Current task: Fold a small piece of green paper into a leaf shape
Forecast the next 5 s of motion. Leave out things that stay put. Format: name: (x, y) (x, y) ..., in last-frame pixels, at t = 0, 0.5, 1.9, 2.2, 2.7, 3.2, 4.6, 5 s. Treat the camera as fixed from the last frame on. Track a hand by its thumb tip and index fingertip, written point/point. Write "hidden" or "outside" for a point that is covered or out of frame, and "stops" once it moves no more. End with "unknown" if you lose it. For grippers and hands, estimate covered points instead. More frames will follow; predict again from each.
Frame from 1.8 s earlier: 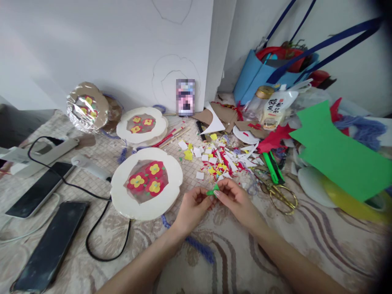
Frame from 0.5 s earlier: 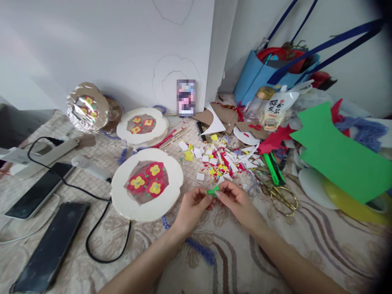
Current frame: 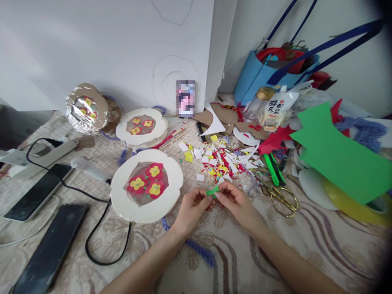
left hand: (214, 195)/(210, 199) (215, 196)/(210, 199) (204, 187)/(209, 194) (211, 192)/(210, 195) (209, 190)/(207, 195) (211, 192)/(209, 195) (213, 193)/(211, 196) (215, 196)/(210, 197)
right hand: (215, 193)/(218, 196) (216, 193)/(219, 196) (220, 197)/(220, 197) (221, 198)/(219, 198) (221, 199)/(217, 198) (221, 198)/(218, 196) (218, 194)/(219, 196) (217, 195)/(218, 197)

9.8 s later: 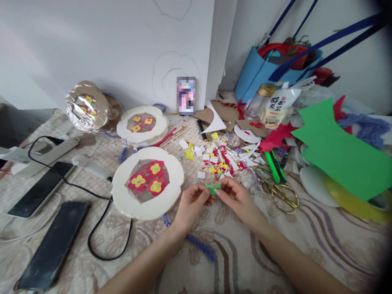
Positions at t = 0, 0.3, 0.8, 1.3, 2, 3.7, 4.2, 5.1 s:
small piece of green paper: (213, 188) (214, 189) (216, 193) (214, 191) (215, 192) (213, 190) (213, 190) (220, 195)
left hand: (212, 189)/(210, 194) (216, 195)/(211, 194) (216, 196)/(212, 195) (212, 190)/(211, 195) (215, 192)/(211, 195) (211, 188)/(208, 194) (211, 188)/(207, 193) (218, 196)/(214, 198)
right hand: (216, 191)/(218, 190) (216, 191)/(219, 194) (215, 191)/(217, 195) (217, 189)/(219, 194) (216, 191)/(218, 196) (194, 120)/(186, 117) (232, 184)/(224, 183) (230, 195)/(228, 190)

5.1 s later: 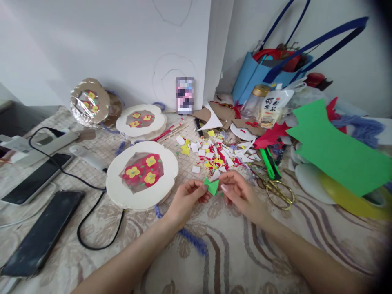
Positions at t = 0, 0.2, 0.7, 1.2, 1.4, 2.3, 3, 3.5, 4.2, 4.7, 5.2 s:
small piece of green paper: (212, 186) (214, 191) (215, 191) (218, 193) (217, 194) (221, 197) (217, 189) (217, 191) (218, 188) (214, 191) (211, 187)
left hand: (209, 186)/(206, 190) (213, 190)/(210, 193) (214, 190)/(211, 194) (214, 192)/(212, 193) (214, 192)/(211, 192) (213, 197)/(222, 195) (212, 190)/(210, 187) (213, 190)/(212, 193) (216, 195)/(213, 188) (211, 187)/(210, 195) (209, 191)/(207, 191)
right hand: (221, 186)/(220, 182) (217, 192)/(216, 187) (219, 190)/(216, 187) (217, 192)/(218, 193) (216, 193)/(218, 195) (220, 189)/(220, 194) (222, 187)/(217, 184) (219, 193)/(222, 197) (219, 190)/(223, 197) (215, 194)/(218, 199) (221, 188)/(218, 187)

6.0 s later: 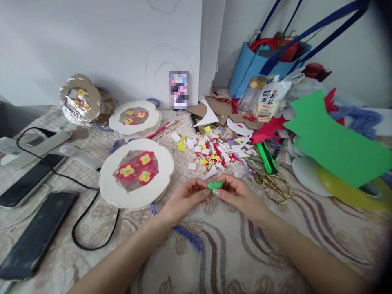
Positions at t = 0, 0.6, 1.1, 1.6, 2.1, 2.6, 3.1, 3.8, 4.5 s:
right hand: (214, 191)/(217, 191) (214, 190)/(212, 182) (221, 190)/(212, 185) (219, 192)/(212, 194) (220, 193)/(211, 195) (215, 191)/(213, 190) (215, 189)/(215, 188) (214, 188)/(216, 187) (219, 182)/(215, 181)

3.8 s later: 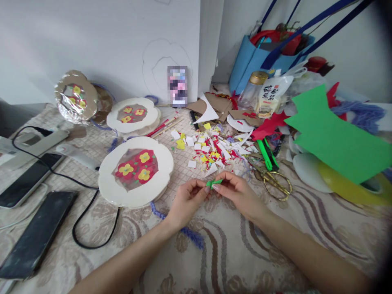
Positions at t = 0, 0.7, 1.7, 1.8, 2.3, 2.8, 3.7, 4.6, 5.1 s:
right hand: (214, 186)/(216, 185) (219, 179)/(215, 179) (213, 191)/(212, 176) (213, 189)/(212, 178) (214, 186)/(218, 189) (213, 187)/(216, 188) (212, 187)/(212, 187) (211, 190)/(210, 188) (213, 187)/(215, 190)

